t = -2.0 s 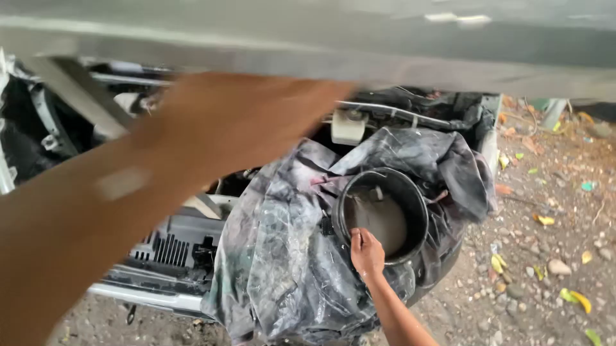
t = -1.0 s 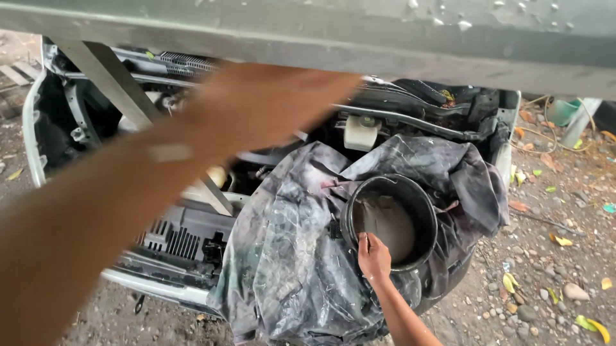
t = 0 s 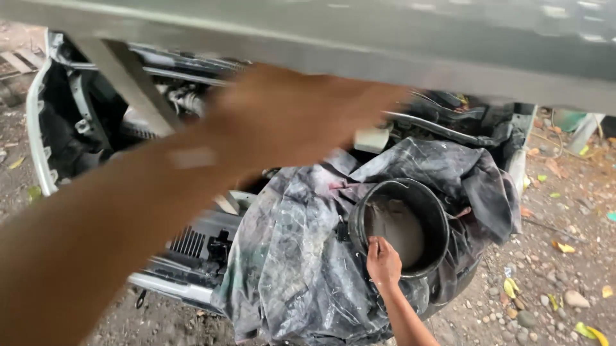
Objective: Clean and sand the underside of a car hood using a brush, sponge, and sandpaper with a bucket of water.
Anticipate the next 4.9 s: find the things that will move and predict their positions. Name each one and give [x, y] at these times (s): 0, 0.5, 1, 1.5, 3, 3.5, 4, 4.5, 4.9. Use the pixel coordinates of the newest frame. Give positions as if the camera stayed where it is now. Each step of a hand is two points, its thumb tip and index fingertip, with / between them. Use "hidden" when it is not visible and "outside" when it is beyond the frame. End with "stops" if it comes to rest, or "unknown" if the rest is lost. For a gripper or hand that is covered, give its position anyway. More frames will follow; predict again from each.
left hand: [366, 119]/[425, 78] [327, 93]/[369, 45] [372, 99]/[432, 59] [326, 112]/[366, 61] [462, 109]/[472, 88] [383, 127]/[406, 91] [264, 90]/[339, 60] [352, 78]/[359, 58] [363, 98]/[405, 53]

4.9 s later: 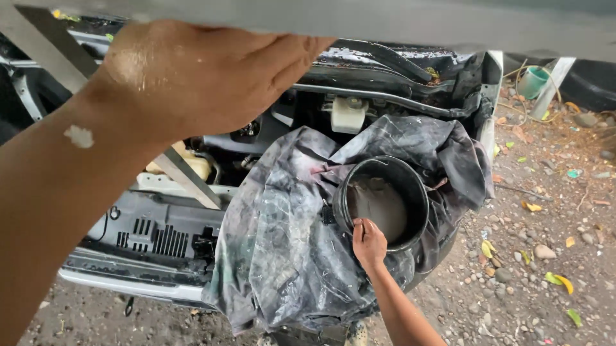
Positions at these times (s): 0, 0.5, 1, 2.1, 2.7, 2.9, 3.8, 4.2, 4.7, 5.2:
gray sandpaper-wrapped sponge: hidden hidden hidden hidden hidden hidden hidden [368, 191] [343, 203] [313, 218]
left hand: [307, 74]/[341, 22] [277, 53]/[316, 4] [276, 49]/[287, 24] [387, 80]/[407, 37] [386, 79]/[423, 35] [474, 81]/[468, 83] [369, 193]/[371, 195] [372, 190]/[378, 197] [362, 202]/[367, 201] [299, 217]/[306, 210]
right hand: [360, 220]/[356, 222] [359, 225]/[356, 226] [359, 225]/[356, 225] [359, 224]/[356, 225] [358, 224]/[355, 225] [354, 224]/[351, 225] [356, 215]/[353, 207] [388, 207]/[379, 200] [366, 210]/[358, 206] [425, 83]/[480, 57]

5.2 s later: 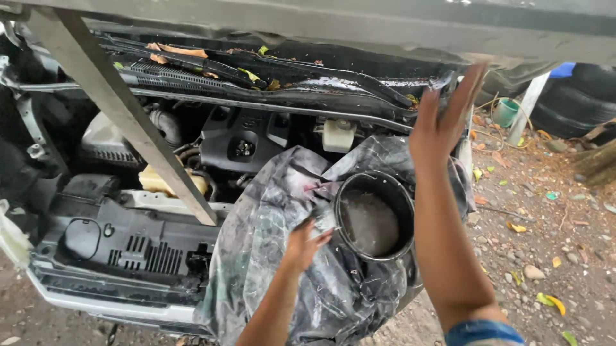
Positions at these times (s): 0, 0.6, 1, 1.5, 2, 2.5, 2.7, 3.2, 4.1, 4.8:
gray sandpaper-wrapped sponge: [323, 223] [206, 294] [273, 254] [332, 234] [351, 213] [368, 209] [365, 210] [371, 205] [371, 217] [461, 63]
left hand: [311, 221]/[316, 215] [199, 291]/[203, 291] [272, 257]/[273, 252] [331, 237]/[335, 233] [355, 201]/[363, 201] [360, 206]/[358, 208] [350, 205]/[351, 204] [368, 211]/[356, 193] [335, 227]/[333, 216] [224, 289]/[221, 283]
right hand: [431, 92]/[474, 72] [94, 124]/[53, 48] [382, 81]/[414, 38] [380, 195]/[379, 204] [357, 194]/[356, 202] [378, 206]/[380, 206] [376, 206]/[378, 206] [377, 205]/[374, 200] [374, 211]/[380, 208] [472, 56]/[486, 52]

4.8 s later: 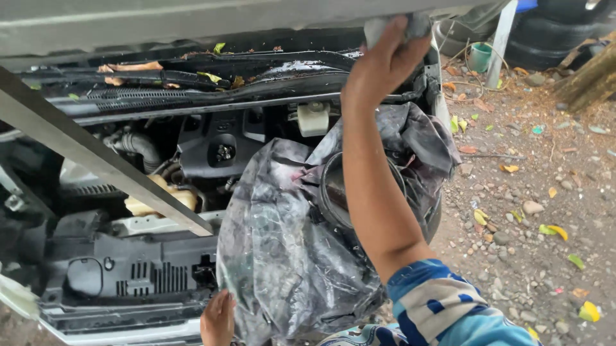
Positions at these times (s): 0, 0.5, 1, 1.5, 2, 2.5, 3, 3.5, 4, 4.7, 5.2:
gray sandpaper-wrapped sponge: [397, 28] [353, 27] [386, 30] [374, 28] [379, 21] [369, 29] [358, 37] [347, 45] [343, 36] [346, 34] [321, 41]
left hand: [232, 296]/[228, 291] [211, 293]/[208, 288] [212, 291]/[211, 284] [209, 281]/[212, 276] [208, 289]/[207, 282] [218, 292]/[216, 288] [218, 302]/[218, 295] [210, 294]/[208, 288] [211, 293]/[212, 286] [215, 288]/[215, 280] [216, 284]/[217, 276]
right hand: [404, 19]/[418, 11] [367, 19]/[371, 25] [371, 13]/[385, 23] [360, 6]/[373, 7] [364, 7]/[360, 15] [353, 32]/[362, 28] [319, 20]/[349, 23] [323, 11]/[356, 17] [315, 6]/[338, 13] [334, 10]/[352, 13] [315, 21]/[338, 20]

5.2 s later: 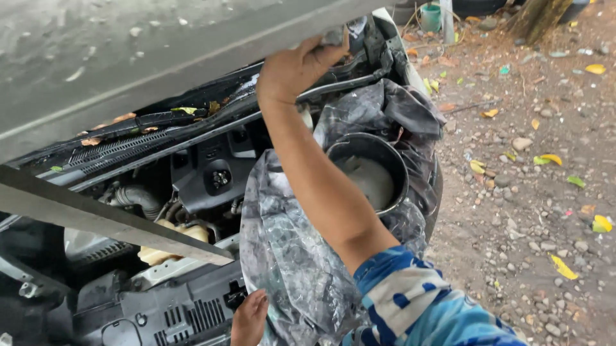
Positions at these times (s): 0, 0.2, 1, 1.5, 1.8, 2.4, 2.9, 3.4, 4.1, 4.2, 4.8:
gray sandpaper-wrapped sponge: [330, 38] [355, 29] hidden hidden hidden [334, 37] [377, 14] [375, 15] [353, 39] [351, 42] [329, 58]
left hand: [266, 300]/[263, 293] [263, 300]/[259, 294] [258, 315]/[254, 308] [265, 302]/[261, 295] [266, 303]/[263, 295] [265, 301]/[263, 295] [267, 301]/[264, 295] [271, 300]/[269, 293] [268, 303]/[265, 294] [267, 302]/[265, 294] [262, 258]/[257, 244]
right hand: [323, 21]/[340, 15] [316, 22]/[336, 18] [333, 20]/[353, 16] [331, 15]/[361, 5] [314, 20]/[340, 15] [328, 7]/[344, 5] [360, 3]/outside outside [345, 13]/[378, 11] [335, 16]/[368, 15] [307, 57]/[325, 39]

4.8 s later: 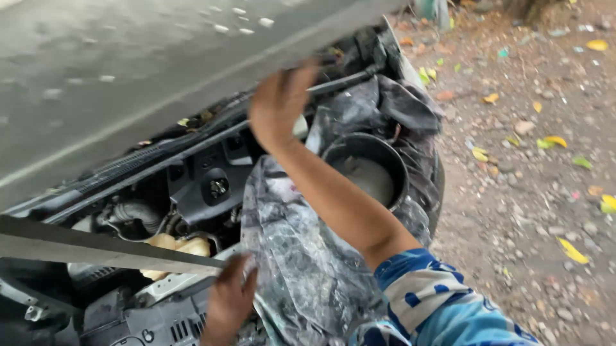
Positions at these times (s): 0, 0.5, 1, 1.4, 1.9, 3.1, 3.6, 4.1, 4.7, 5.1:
gray sandpaper-wrapped sponge: [300, 65] [381, 197] [470, 257] [471, 286] [419, 215] [380, 187] [368, 192] [376, 187] [376, 146] [315, 37]
left hand: [255, 270]/[249, 257] [193, 112]/[225, 56] [346, 2]/outside [380, 171]/[377, 173] [395, 178]/[389, 192] [370, 181]/[368, 190] [282, 73]/[292, 40] [307, 61]/[242, 42] [353, 210]/[341, 192] [312, 248]/[305, 241]
right hand: [277, 67]/[294, 46] [378, 195]/[378, 195] [473, 249]/[470, 247] [477, 277]/[475, 281] [422, 215]/[427, 204] [388, 186]/[386, 186] [375, 195]/[373, 188] [386, 182]/[381, 179] [366, 150]/[372, 136] [279, 27]/[294, 11]

